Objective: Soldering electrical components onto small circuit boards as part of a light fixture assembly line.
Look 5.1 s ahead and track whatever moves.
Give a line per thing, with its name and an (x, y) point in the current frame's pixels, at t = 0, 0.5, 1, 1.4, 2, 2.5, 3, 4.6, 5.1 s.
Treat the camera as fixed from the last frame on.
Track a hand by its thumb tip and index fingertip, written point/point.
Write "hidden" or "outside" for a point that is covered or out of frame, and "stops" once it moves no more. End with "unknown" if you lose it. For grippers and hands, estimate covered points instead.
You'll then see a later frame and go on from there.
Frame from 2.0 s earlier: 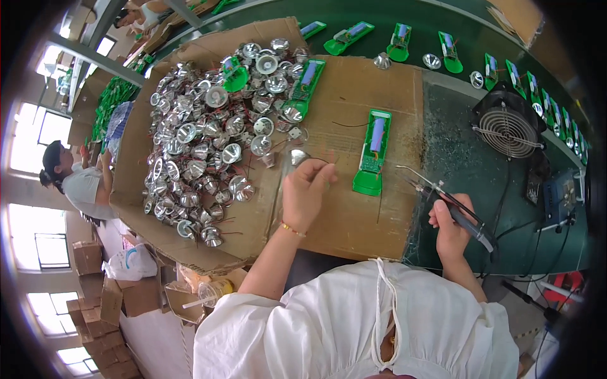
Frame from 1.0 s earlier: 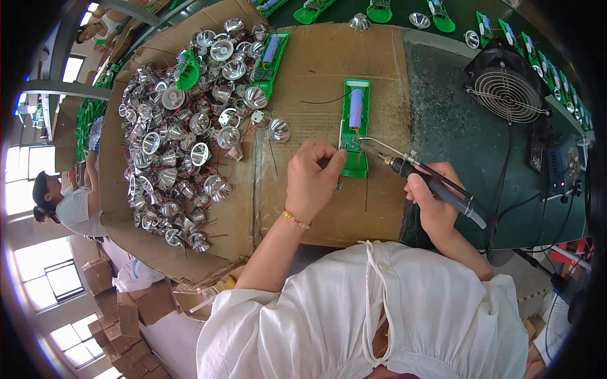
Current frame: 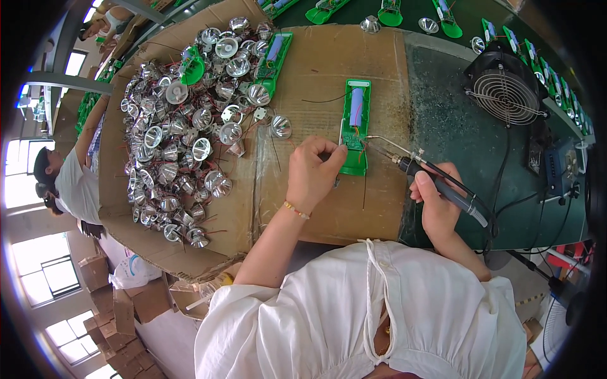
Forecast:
soldering iron: (434, 185) (432, 185) (448, 183) (466, 176) (463, 173) (466, 175) (470, 175) (444, 202) (449, 198)
green housing with battery: (325, 9) (325, 9) (325, 9) (325, 9) outside (356, 59) (366, 135) stops
silver reflector cup with wires: (336, 182) (356, 124) (377, 58) (391, 10) stops
left hand: (342, 148)/(336, 154) (352, 157)/(344, 158) (350, 155)/(342, 157) (343, 152)/(335, 155) outside (334, 88)/(323, 93) (257, 152)/(259, 131) (358, 162)/(350, 167) (359, 161)/(350, 167)
right hand: (419, 172)/(423, 169) (414, 175)/(419, 171) (428, 169)/(431, 165) (454, 162)/(455, 159) (447, 162)/(451, 162) (449, 160)/(452, 160) (455, 160)/(456, 158) (425, 189)/(431, 185) (431, 187)/(436, 183)

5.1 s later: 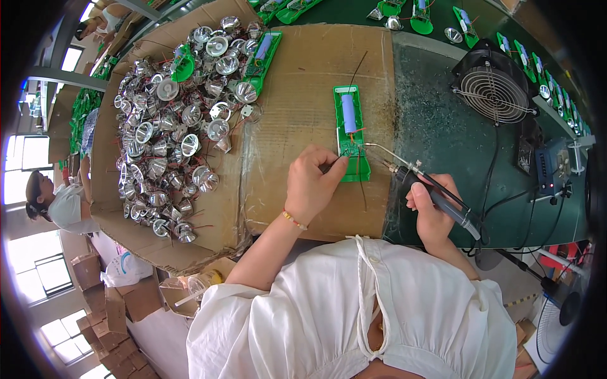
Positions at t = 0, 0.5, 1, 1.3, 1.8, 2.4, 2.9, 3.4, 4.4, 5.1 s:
soldering iron: (433, 195) (430, 197) (424, 189) (425, 189) (437, 190) (450, 184) (448, 182) (452, 175) stops
green housing with battery: (351, 133) (351, 133) (351, 133) (351, 133) (351, 133) (356, 118) (378, 2) stops
green housing with battery: (261, 59) (261, 59) (261, 59) (261, 59) (261, 59) (261, 59) (270, 51) (345, 116) (340, 118) (340, 118)
silver reflector cup with wires: hidden (327, 193) (335, 196) (336, 195) (337, 194) (349, 183) (346, 16) stops
left hand: (343, 159)/(335, 164) (333, 160)/(332, 164) (344, 159)/(336, 166) (344, 159)/(336, 166) (343, 160)/(334, 168) (336, 155)/(331, 160) (272, 58)/(267, 35) (353, 108)/(331, 80) (252, 137)/(237, 141) (289, 138)/(277, 133)
right hand: (415, 185)/(420, 181) (410, 186)/(416, 183) (401, 176)/(407, 175) (403, 178)/(408, 176) (419, 177)/(423, 173) (434, 170)/(436, 168) (429, 166)/(432, 166) (439, 162)/(439, 161) stops

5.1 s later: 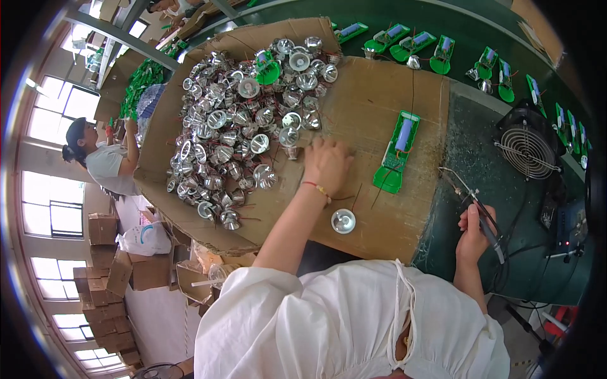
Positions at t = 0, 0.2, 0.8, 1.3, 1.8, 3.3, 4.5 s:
soldering iron: (482, 218) (482, 219) (453, 212) (447, 212) (457, 214) (473, 224) (480, 224)
green housing with battery: (397, 152) (397, 152) (397, 152) (397, 152) (397, 152) (397, 152) (483, 57)
silver reflector cup with wires: (343, 221) (343, 221) (343, 221) (343, 221) (343, 221) (343, 221) (488, 70)
silver reflector cup with wires: hidden hidden (319, 195) (318, 195) (319, 194) (361, 188) hidden
left hand: (350, 157)/(340, 150) (365, 155)/(361, 152) (385, 168)/(378, 170) (384, 169)/(377, 171) (386, 168)/(377, 170) (382, 165)/(371, 170) (485, 73)/(474, 48)
right hand: (473, 204)/(474, 202) (475, 206)/(476, 203) (436, 200)/(443, 199) (428, 198)/(437, 195) (441, 202)/(448, 199) (463, 207)/(465, 207) (470, 213)/(474, 213)

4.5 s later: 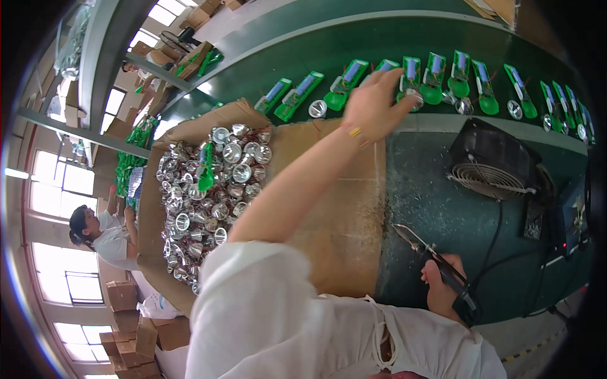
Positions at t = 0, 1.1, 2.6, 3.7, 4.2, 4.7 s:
soldering iron: (442, 269) (440, 273) (446, 282) (419, 288) (421, 288) (424, 290)
green housing with battery: (410, 78) (455, 87) stops
green housing with battery: (346, 83) (358, 76) (316, 192) stops
silver reflector cup with wires: (413, 99) (429, 109) stops
silver reflector cup with wires: hidden hidden (292, 244) (341, 278) stops
left hand: (415, 99)/(398, 70) (367, 101)/(359, 91) (293, 247)/(297, 240) (344, 256)/(343, 256) (345, 257)/(343, 257) (341, 257)/(339, 256)
right hand: (428, 261)/(435, 259) (424, 263)/(432, 260) (433, 268)/(438, 263) (397, 276)/(405, 271) (399, 276)/(408, 271) (404, 278)/(413, 272)

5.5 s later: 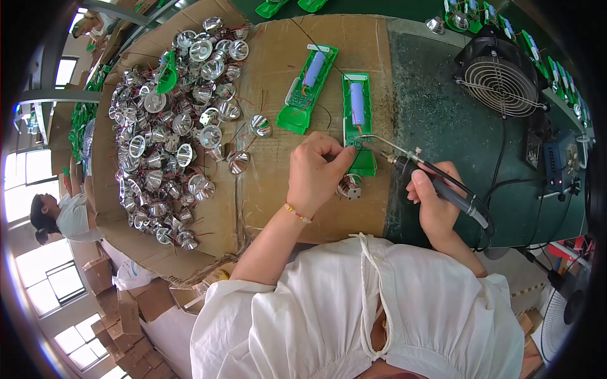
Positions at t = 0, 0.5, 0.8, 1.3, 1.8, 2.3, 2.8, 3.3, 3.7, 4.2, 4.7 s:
soldering iron: (440, 187) (456, 189) (473, 183) (465, 177) (471, 180) (453, 200) (424, 198) (429, 195) (422, 189) (432, 188) (452, 184)
green housing with battery: (358, 124) (358, 124) (375, 99) outside stops
silver reflector cup with wires: (349, 187) (349, 186) (369, 161) (409, 1) stops
silver reflector cup with wires: (260, 125) (260, 125) (260, 125) (260, 125) (260, 125) (303, 182) (319, 193) (319, 193) (317, 195) stops
left hand: (350, 149)/(342, 155) (346, 146)/(338, 151) (355, 127)/(347, 135) (337, 45)/(325, 14) (277, 98)/(256, 94) (308, 147)/(306, 149) (327, 161)/(321, 163) (325, 160)/(320, 162) (328, 163)/(322, 163) (325, 160)/(319, 164) (320, 98)/(312, 92)
right hand: (417, 172)/(422, 170) (440, 173)/(444, 170) (459, 165)/(461, 165) (453, 160)/(454, 160) (459, 160)/(457, 160) (430, 182)/(434, 178) (396, 183)/(406, 181) (404, 178)/(411, 176) (395, 174)/(402, 173) (411, 169)/(412, 168) (435, 166)/(436, 164)

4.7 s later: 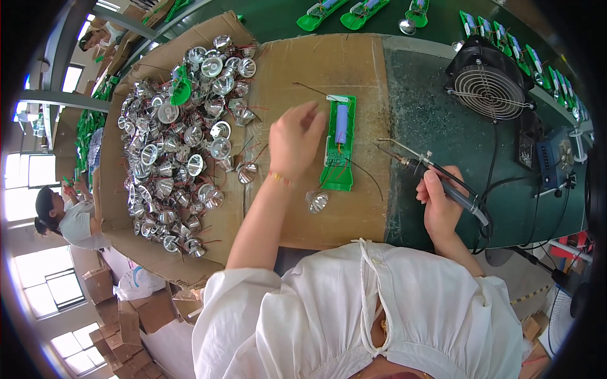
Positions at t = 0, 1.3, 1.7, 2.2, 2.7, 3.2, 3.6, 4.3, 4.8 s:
soldering iron: (446, 188) (459, 180) (462, 180) (477, 181) (467, 168) (452, 189) (453, 190) (466, 169) (464, 186)
green housing with battery: (339, 142) (348, 145) (354, 143) (348, 135) (316, 57) (291, 1) (306, 10) (306, 10) hidden
green housing with battery: (321, 13) (321, 13) (321, 13) (321, 13) (321, 13) (321, 13) outside (321, 128) (315, 156)
green housing with battery: (363, 12) (363, 12) (363, 12) (363, 12) (363, 12) (363, 12) (402, 7) (349, 126) (351, 147)
silver reflector cup with wires: (247, 171) (247, 171) (247, 171) (247, 171) (247, 171) (247, 171) (247, 171) (247, 171) (273, 192)
left hand: (322, 114)/(315, 109) (352, 98)/(345, 94) (354, 99)/(348, 95) (367, 180)/(347, 130) (336, 98)/(322, 59) (296, 11)/(293, 0) (379, 26)/(368, 19) (335, 156)/(331, 154) (261, 154)/(255, 150)
right hand: (429, 172)/(430, 171) (444, 166)/(443, 165) (449, 164)/(446, 168) (466, 164)/(464, 162) (457, 158)/(460, 160) (433, 183)/(443, 171) (437, 181)/(446, 175) (457, 154)/(455, 152) (451, 168)/(451, 164)

